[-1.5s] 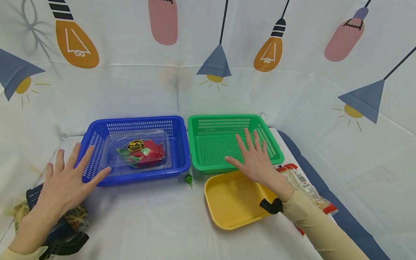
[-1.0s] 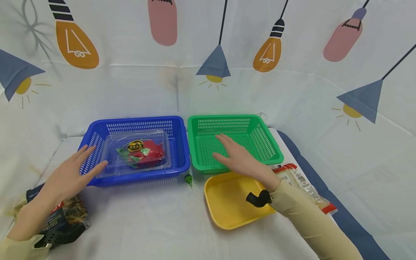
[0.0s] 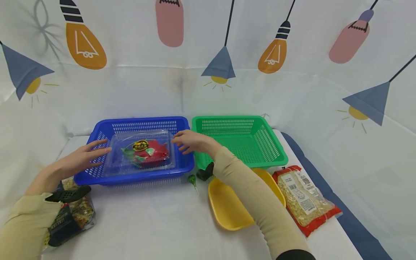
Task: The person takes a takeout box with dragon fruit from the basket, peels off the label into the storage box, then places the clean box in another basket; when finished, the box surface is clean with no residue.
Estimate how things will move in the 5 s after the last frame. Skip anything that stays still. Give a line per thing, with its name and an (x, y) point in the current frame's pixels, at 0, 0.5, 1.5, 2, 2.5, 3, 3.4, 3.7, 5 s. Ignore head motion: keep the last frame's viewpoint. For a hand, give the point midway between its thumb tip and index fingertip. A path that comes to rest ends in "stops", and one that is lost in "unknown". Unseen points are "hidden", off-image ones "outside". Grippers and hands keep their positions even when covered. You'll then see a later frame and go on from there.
clear plastic box with dragon fruit: (142, 152) (142, 152) (141, 152) (140, 150) (141, 151) (141, 147) (140, 150) (138, 159) (145, 215)
black and gold label sticker: (140, 146) (140, 146) (139, 145) (139, 143) (140, 144) (140, 139) (141, 142) (141, 150) (146, 206)
left hand: (104, 145) (107, 144) (108, 145) (105, 143) (105, 143) (101, 136) (96, 139) (93, 146) (109, 196)
right hand: (170, 141) (166, 132) (166, 136) (166, 134) (167, 133) (171, 128) (175, 131) (176, 138) (181, 189)

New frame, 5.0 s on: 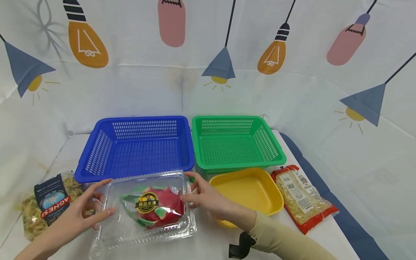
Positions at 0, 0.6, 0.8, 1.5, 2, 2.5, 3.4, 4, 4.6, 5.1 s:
black and gold label sticker: (147, 203) (148, 205) (147, 204) (146, 204) (147, 205) (147, 206) (157, 214) (196, 195) (230, 195) (235, 194)
left hand: (110, 193) (116, 197) stops
right hand: (181, 187) (179, 193) (178, 192) (145, 208) (146, 203) (146, 205) (158, 211) (198, 197) (231, 197) (238, 197)

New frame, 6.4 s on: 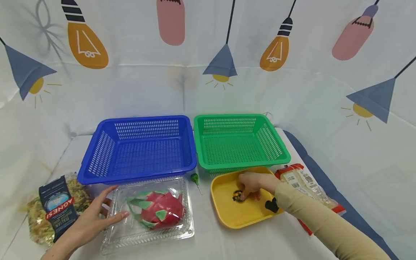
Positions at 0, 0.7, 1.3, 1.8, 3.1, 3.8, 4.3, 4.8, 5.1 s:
clear plastic box with dragon fruit: (149, 213) (149, 213) (149, 213) (149, 213) (165, 210) (195, 188) (214, 166) (227, 150) (230, 142)
left hand: (118, 199) (118, 199) (118, 199) (118, 198) (124, 197) (157, 176) (180, 155) (195, 140) (201, 131)
right hand: (245, 199) (237, 199) (186, 192) (180, 194) (202, 189) (232, 172) (247, 151) (256, 134) (259, 127)

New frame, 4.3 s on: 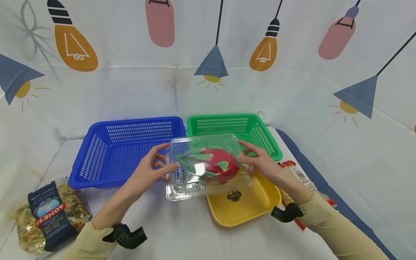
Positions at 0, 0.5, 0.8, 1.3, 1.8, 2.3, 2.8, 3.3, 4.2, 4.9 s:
clear plastic box with dragon fruit: (207, 165) (219, 149) (222, 141) (227, 138) (230, 143) (231, 146) (230, 144) stops
left hand: (172, 156) (187, 140) (194, 131) (199, 128) (205, 138) (208, 145) (209, 141) (209, 140) (209, 142) (212, 145)
right hand: (239, 150) (247, 133) (250, 126) (251, 125) (254, 135) (255, 139) (253, 137) (253, 136) (254, 136) (255, 142)

